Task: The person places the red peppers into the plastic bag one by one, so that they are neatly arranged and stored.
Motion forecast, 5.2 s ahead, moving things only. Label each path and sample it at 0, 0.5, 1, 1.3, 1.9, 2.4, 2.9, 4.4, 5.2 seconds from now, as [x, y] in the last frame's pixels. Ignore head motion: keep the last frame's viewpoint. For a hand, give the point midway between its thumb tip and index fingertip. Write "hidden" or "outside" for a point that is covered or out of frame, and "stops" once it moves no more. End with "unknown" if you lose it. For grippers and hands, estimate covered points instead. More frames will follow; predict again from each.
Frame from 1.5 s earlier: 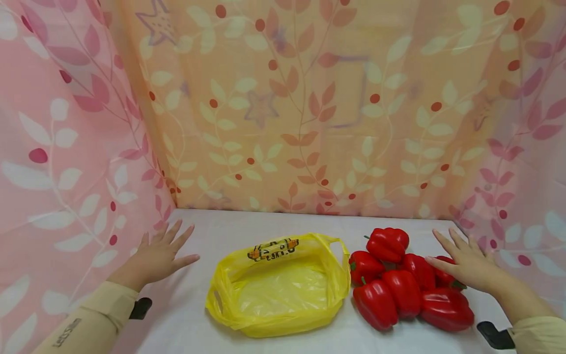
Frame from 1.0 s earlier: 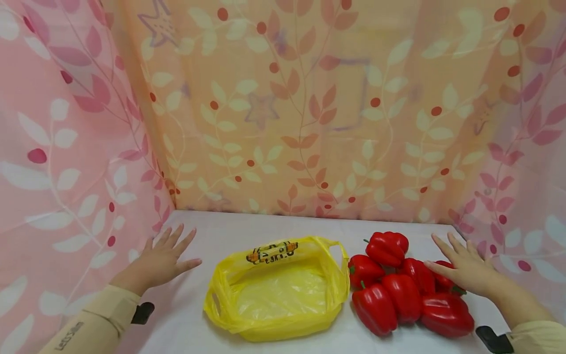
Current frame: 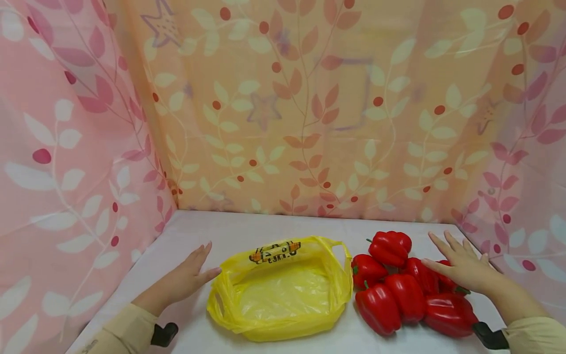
left hand: [212, 258] [219, 267] [225, 271] [224, 272] [224, 272] [223, 267] [220, 261] stops

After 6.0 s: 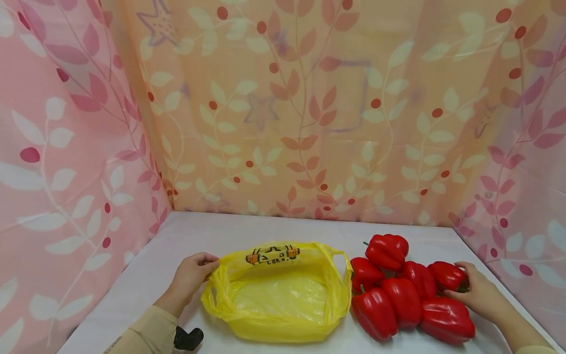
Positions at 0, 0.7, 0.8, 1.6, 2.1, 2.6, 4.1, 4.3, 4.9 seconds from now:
red bell pepper: [447, 277] [456, 281] [457, 282] [451, 279] [451, 278] [450, 277] [448, 262] [435, 258] [414, 238]
right hand: [452, 282] [459, 280] [460, 280] [452, 276] [452, 275] [454, 278] [456, 260] [444, 256] [420, 236]

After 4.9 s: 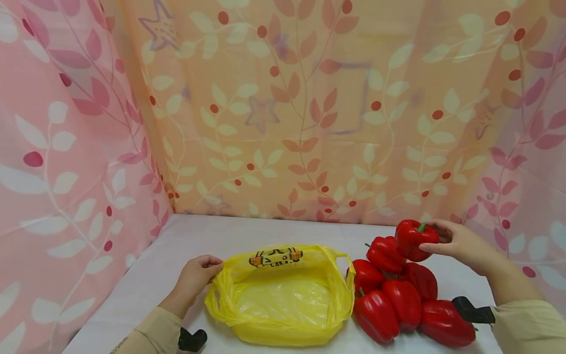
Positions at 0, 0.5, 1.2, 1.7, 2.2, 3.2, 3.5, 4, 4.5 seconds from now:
red bell pepper: [416, 240] [383, 234] [331, 240] [298, 249] [274, 262] [263, 273] [263, 276] [262, 279] [257, 279]
right hand: [421, 237] [386, 231] [333, 235] [299, 243] [274, 257] [263, 267] stops

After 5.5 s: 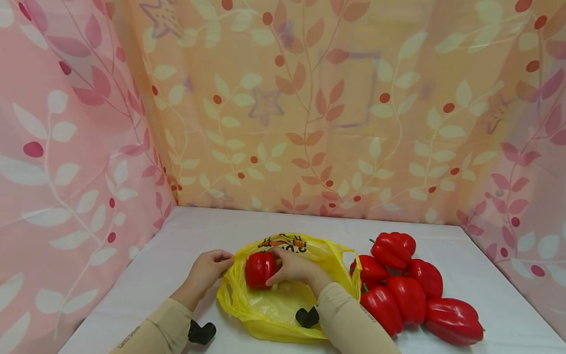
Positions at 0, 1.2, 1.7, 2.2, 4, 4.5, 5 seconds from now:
red bell pepper: [454, 322] [454, 322] [454, 322] [454, 322] [454, 322] [460, 319] [466, 317]
right hand: [264, 269] [286, 252] [324, 226] [376, 220] [464, 315] unknown

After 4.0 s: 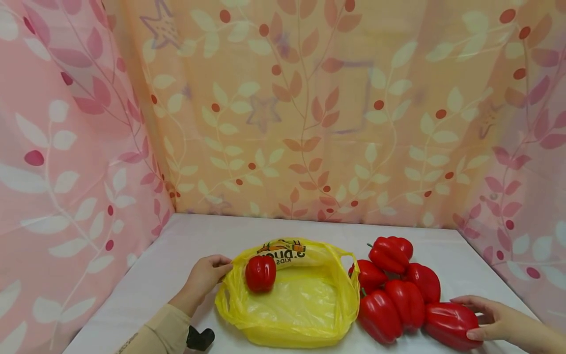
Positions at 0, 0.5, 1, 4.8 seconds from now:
red bell pepper: [452, 325] [455, 319] [459, 314] hidden

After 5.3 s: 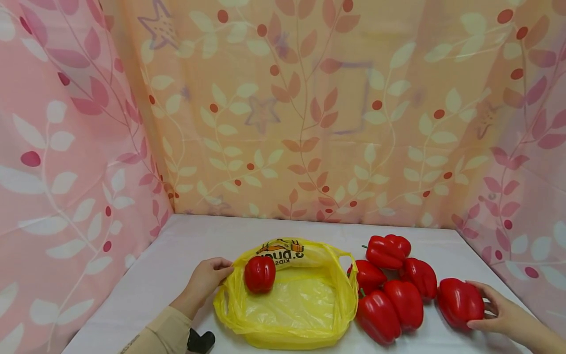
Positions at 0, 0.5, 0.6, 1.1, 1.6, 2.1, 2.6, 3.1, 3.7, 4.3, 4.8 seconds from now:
red bell pepper: [461, 304] [465, 296] [464, 293] [438, 268] [390, 250] [356, 244] [323, 248] [297, 261] [292, 267] stops
right hand: [468, 301] [474, 293] [474, 291] [448, 267] [397, 249] [359, 241] [327, 245] [301, 257] [293, 263] stops

